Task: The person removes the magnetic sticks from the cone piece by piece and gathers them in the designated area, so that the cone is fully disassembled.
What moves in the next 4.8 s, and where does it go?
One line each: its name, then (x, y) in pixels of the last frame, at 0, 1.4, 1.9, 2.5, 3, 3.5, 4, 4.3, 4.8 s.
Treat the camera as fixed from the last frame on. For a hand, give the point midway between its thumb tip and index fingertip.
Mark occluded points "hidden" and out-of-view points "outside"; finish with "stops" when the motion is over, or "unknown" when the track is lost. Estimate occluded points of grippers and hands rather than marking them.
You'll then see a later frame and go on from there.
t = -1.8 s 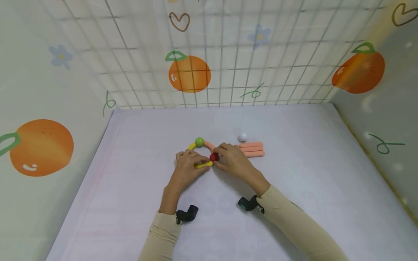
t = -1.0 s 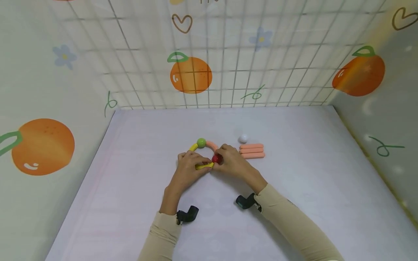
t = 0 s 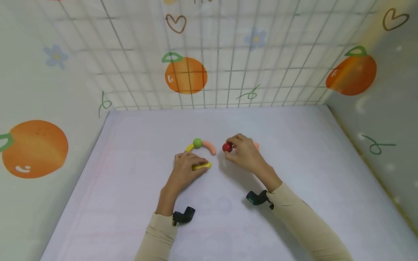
red magnetic ball: (227, 147) (250, 137) stops
red magnetic ball: hidden hidden hidden hidden hidden (189, 163) (195, 164) (198, 163) (203, 163)
yellow curved magnetic stick: (202, 166) (202, 167) (201, 167) (202, 167) (202, 167) (202, 168) (208, 166) (211, 164) (216, 162)
left hand: (206, 166) (206, 167) (206, 167) (206, 167) (205, 164) (188, 161) (193, 163) (197, 163) (202, 163)
right hand: (224, 148) (247, 138) (248, 137) (246, 138) (245, 137) (241, 146) (235, 151) (232, 155) (225, 158)

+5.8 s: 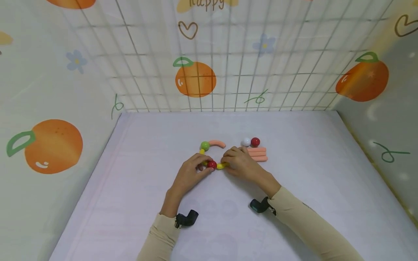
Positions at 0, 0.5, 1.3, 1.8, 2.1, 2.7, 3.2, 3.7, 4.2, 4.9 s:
red magnetic ball: (212, 165) (212, 165) (212, 165) (212, 165) (212, 165) (212, 165) (220, 165) (220, 165) (222, 166) (248, 146)
yellow curved magnetic stick: (222, 166) (234, 159) (252, 164) (254, 164) (254, 164) (255, 164) stops
yellow curved magnetic stick: (202, 153) (202, 153) (202, 153) (202, 153) (202, 153) (203, 156) (210, 164) stops
right hand: (222, 167) (232, 161) (249, 165) (252, 166) (253, 166) (248, 165) (232, 164) (219, 164) (220, 166) (245, 149)

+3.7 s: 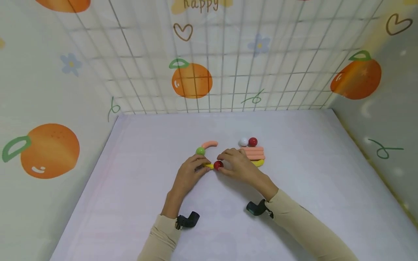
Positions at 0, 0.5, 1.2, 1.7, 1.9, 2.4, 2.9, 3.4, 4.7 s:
red magnetic ball: (218, 165) (220, 166) (245, 146) (260, 137) (262, 138) (263, 141) stops
green magnetic ball: (201, 152) (198, 153) (198, 153) (198, 153) (198, 153) (198, 153) (198, 153) (198, 154) (203, 160)
left hand: (209, 167) (209, 166) (208, 167) (209, 167) (208, 167) (209, 168) (209, 168) (199, 157) (204, 160)
right hand: (217, 165) (218, 166) (242, 148) (257, 138) (260, 138) (260, 141) (260, 142) (254, 144) (220, 163)

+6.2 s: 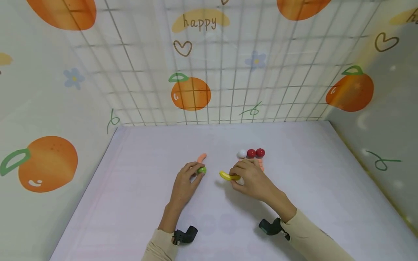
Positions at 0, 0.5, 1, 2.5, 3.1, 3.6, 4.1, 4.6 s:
yellow curved magnetic stick: (228, 177) (244, 180) (252, 182) hidden (256, 180) stops
green magnetic ball: (202, 170) (202, 170) (202, 169) (214, 179) (216, 177) (218, 177) (225, 177) (247, 162)
pink curved magnetic stick: (202, 157) (201, 157) (201, 158) (204, 175) (206, 174) (208, 175) stops
right hand: (230, 180) (245, 181) (252, 183) (234, 183) (216, 177) (216, 179) (224, 178) (244, 164)

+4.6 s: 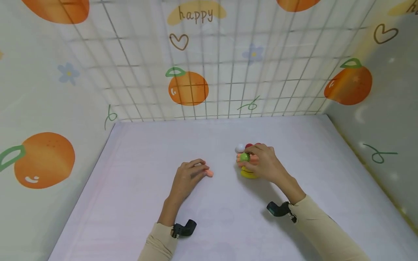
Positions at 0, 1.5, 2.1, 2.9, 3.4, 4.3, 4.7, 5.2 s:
green magnetic ball: (245, 157) (269, 146) stops
pink curved magnetic stick: (208, 171) (208, 171) (207, 169) (210, 171) (210, 170) (220, 166) (223, 166) (227, 167)
right hand: (242, 159) (267, 145) (262, 145) (217, 169) (213, 172) (224, 169) (228, 169) (232, 170)

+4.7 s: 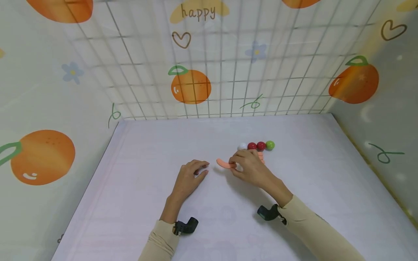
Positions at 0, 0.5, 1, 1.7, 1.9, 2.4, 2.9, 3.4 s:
pink curved magnetic stick: (225, 165) (229, 165) (234, 167) (241, 169) (243, 169) (249, 170) (254, 173) (255, 174)
left hand: (207, 168) (207, 168) (216, 168) (227, 167) (230, 168) (237, 169) (242, 171) (244, 172)
right hand: (229, 168) (234, 169) (239, 172) (246, 171) (248, 172) (254, 174) (259, 176) (260, 178)

